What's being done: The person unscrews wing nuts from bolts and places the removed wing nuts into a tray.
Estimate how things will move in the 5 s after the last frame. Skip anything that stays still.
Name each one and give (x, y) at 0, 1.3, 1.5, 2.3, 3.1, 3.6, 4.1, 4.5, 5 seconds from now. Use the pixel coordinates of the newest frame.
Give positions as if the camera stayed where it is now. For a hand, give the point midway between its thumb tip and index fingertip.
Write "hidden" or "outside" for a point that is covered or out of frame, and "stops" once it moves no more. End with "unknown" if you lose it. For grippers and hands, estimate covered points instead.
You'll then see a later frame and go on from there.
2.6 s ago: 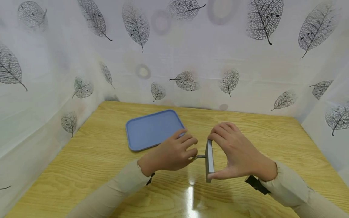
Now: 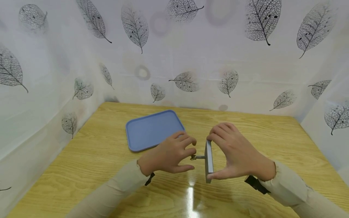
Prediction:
left hand: (193, 161) (192, 152) (192, 152) (193, 155) (192, 159) (193, 157) (194, 158) (195, 159) (196, 155)

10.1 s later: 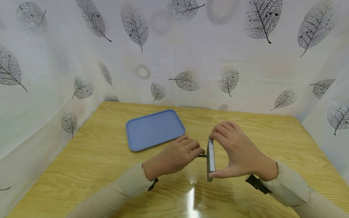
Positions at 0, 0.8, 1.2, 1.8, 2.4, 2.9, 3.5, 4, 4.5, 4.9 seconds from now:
left hand: (200, 153) (197, 155) (198, 154) (196, 160) (196, 155) (197, 154) (199, 157) (198, 154) stops

